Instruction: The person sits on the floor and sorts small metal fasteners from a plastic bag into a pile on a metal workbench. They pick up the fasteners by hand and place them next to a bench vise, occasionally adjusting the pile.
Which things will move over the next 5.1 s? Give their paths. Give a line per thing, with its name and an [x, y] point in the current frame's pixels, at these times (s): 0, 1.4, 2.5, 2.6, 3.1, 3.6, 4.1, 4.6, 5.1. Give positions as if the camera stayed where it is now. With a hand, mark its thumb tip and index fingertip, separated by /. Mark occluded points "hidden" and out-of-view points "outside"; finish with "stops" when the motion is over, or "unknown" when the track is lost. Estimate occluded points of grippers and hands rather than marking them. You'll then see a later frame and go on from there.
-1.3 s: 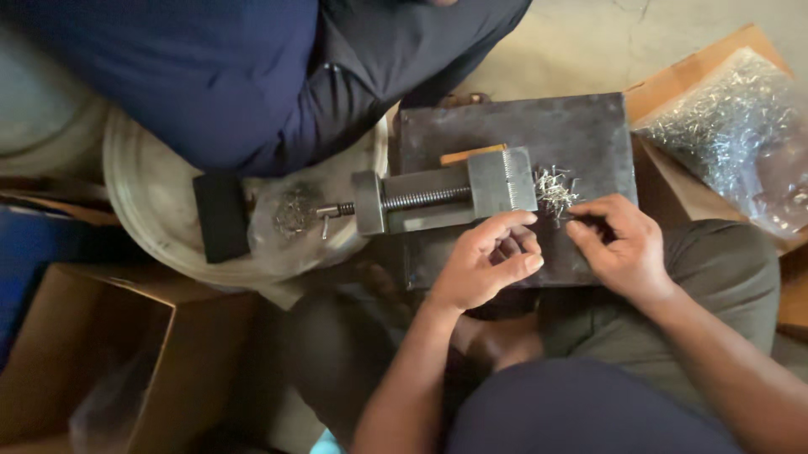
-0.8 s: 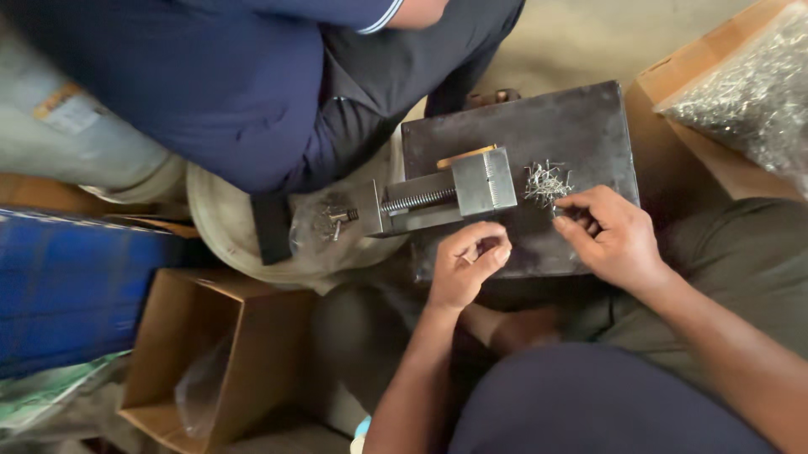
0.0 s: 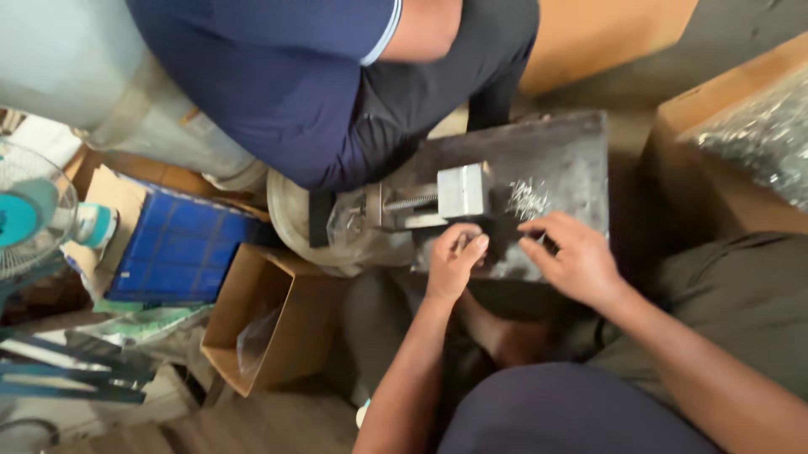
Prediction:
brass bar: [443, 177] [443, 177] [443, 177] [443, 177] [443, 177] [460, 157] [478, 136] [444, 163] [436, 170]
left hand: [482, 239]/[481, 235] [364, 234]/[367, 210] [365, 212]/[364, 222] [363, 213]/[359, 228] [364, 201]/[363, 213] [473, 246]/[422, 205] [486, 226]/[429, 182] [481, 223]/[426, 175] [481, 221]/[429, 176]
right hand: [524, 243]/[526, 228] [513, 254]/[516, 241] [421, 232]/[419, 179] [421, 232]/[416, 179] [407, 209]/[429, 164] [434, 192]/[442, 179] [476, 83]/[470, 115] [439, 110]/[454, 148] [430, 123]/[448, 159]

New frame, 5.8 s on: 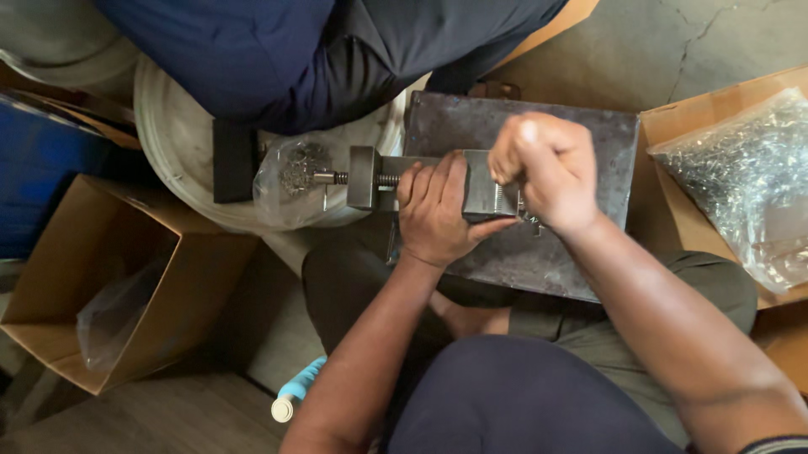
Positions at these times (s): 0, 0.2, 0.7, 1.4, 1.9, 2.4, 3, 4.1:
right hand: [523, 127]/[516, 174] [525, 153]/[517, 196] [517, 183]/[513, 219] [517, 146]/[512, 187] [527, 137]/[521, 178] [513, 105]/[504, 148] [570, 103]/[544, 156] [516, 94]/[509, 140]

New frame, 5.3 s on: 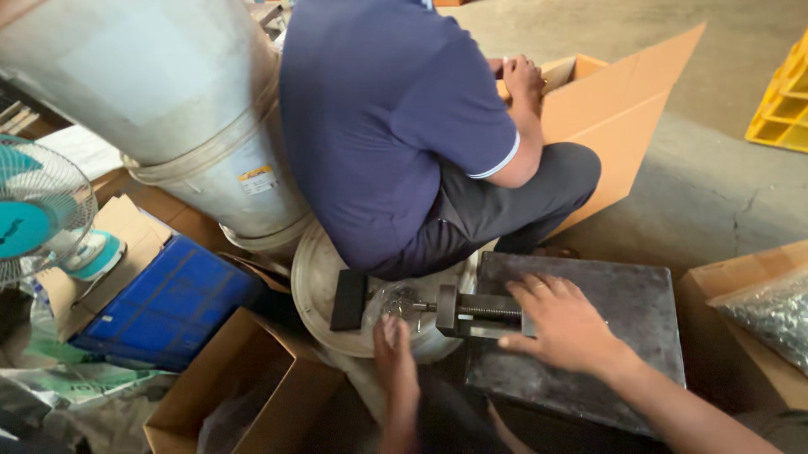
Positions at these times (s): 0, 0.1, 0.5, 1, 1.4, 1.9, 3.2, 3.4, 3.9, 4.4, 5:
vise screw handle: [420, 310] [420, 310] [424, 306] [432, 314] [420, 304] [435, 282] [409, 304] [414, 294] [413, 292] stops
left hand: [401, 328]/[395, 315] [390, 311]/[403, 303] [384, 286]/[396, 278] [397, 275]/[405, 268] [400, 266]/[398, 286] [422, 244]/[424, 253] [404, 320]/[413, 322] [404, 317]/[413, 320] [405, 303]/[412, 304] [407, 325]/[420, 333] [519, 324]/[550, 326]
right hand: [504, 338]/[512, 280] [507, 352]/[512, 288] [522, 336]/[529, 303] [525, 332]/[533, 303] [526, 331]/[536, 304] [522, 331]/[533, 299] [499, 326]/[507, 266] [504, 323]/[512, 265] [501, 329]/[507, 262] [542, 337]/[547, 269] [540, 341]/[533, 283]

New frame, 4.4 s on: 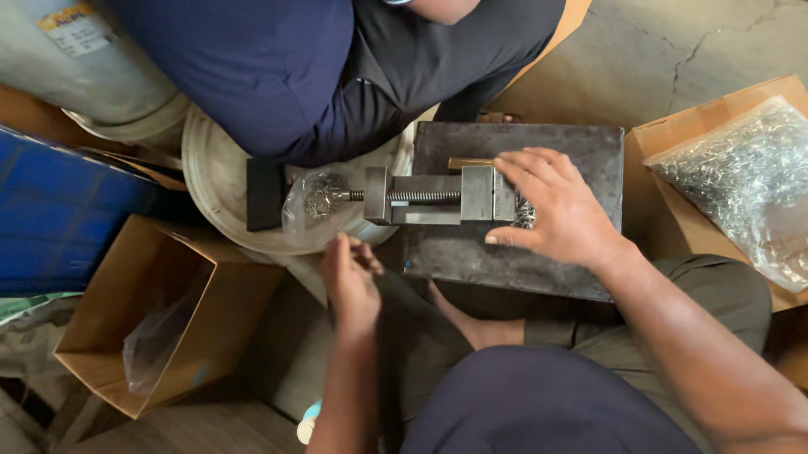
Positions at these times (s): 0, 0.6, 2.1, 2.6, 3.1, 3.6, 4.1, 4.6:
small batch of metal pins: [494, 194] [494, 194] [363, 268] hidden hidden hidden hidden hidden
left hand: [341, 235]/[357, 242] [467, 221]/[500, 220] [360, 244]/[377, 246] [281, 164]/[294, 173] [324, 183]/[336, 192] [327, 194]/[330, 183] [330, 221]/[331, 209] [322, 207]/[332, 200]
right hand: [494, 238]/[503, 158] [491, 241]/[485, 176] [568, 251]/[560, 239] [562, 257]/[554, 245] [556, 262]/[549, 247] [546, 269]/[542, 249] stops

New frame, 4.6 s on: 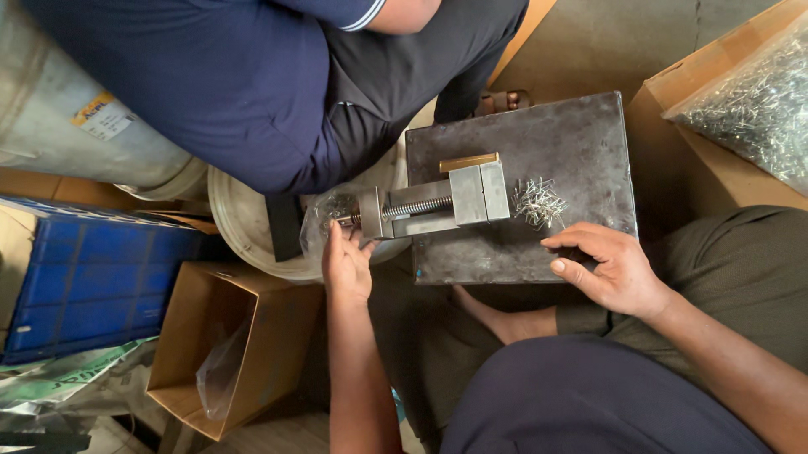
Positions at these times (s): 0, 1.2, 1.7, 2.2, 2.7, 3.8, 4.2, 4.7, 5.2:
pile of metal pins: [539, 202] [557, 180] [541, 188] stops
single metal pin: hidden hidden [536, 236] hidden hidden [508, 259] [492, 243] [459, 190] [459, 187]
left hand: [332, 227]/[343, 218] [465, 249]/[456, 256] [470, 256]/[456, 261] [459, 274]/[449, 273] [463, 265]/[453, 262] [494, 266]/[499, 273] [479, 256]/[488, 264] [474, 254]/[482, 256] [475, 254]/[482, 255]
right hand: [555, 265]/[549, 243] [549, 191]/[542, 180] [551, 258]/[551, 245] [539, 268]/[545, 264] [543, 307]/[546, 296] [512, 264]/[511, 258] [490, 246]/[491, 238] [456, 198]/[457, 192] [465, 194]/[459, 185]

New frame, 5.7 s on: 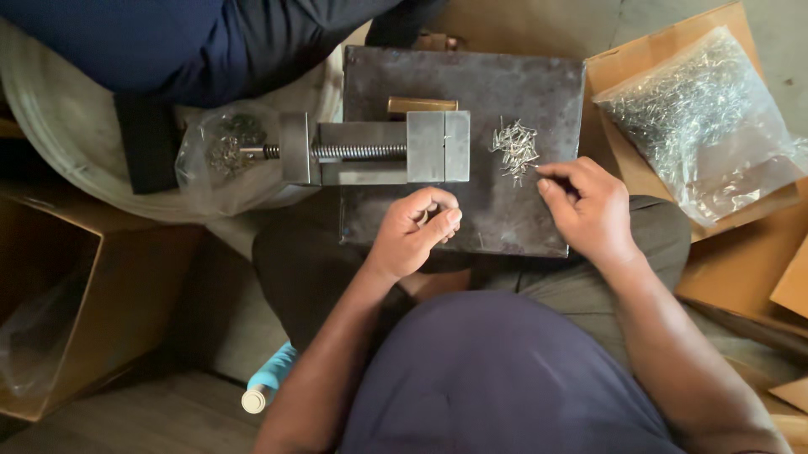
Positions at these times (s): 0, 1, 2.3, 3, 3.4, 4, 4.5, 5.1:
single metal pin: [535, 168] [483, 228] [457, 133] stops
single metal pin: hidden hidden hidden hidden [514, 171] [504, 198] [493, 213] [488, 146]
left hand: [455, 216]/[456, 216] [469, 216]/[467, 212] [480, 225]/[477, 210] [481, 222]/[477, 209] [500, 224]/[490, 207] [506, 213]/[496, 201] [489, 215]/[482, 228] [484, 213]/[483, 215]
right hand: [542, 183]/[542, 169] [486, 232]/[488, 224] [469, 128]/[471, 121] [525, 167]/[534, 144] [527, 181]/[527, 173] [511, 212]/[509, 181] [499, 225]/[507, 207] [499, 156]/[504, 148]

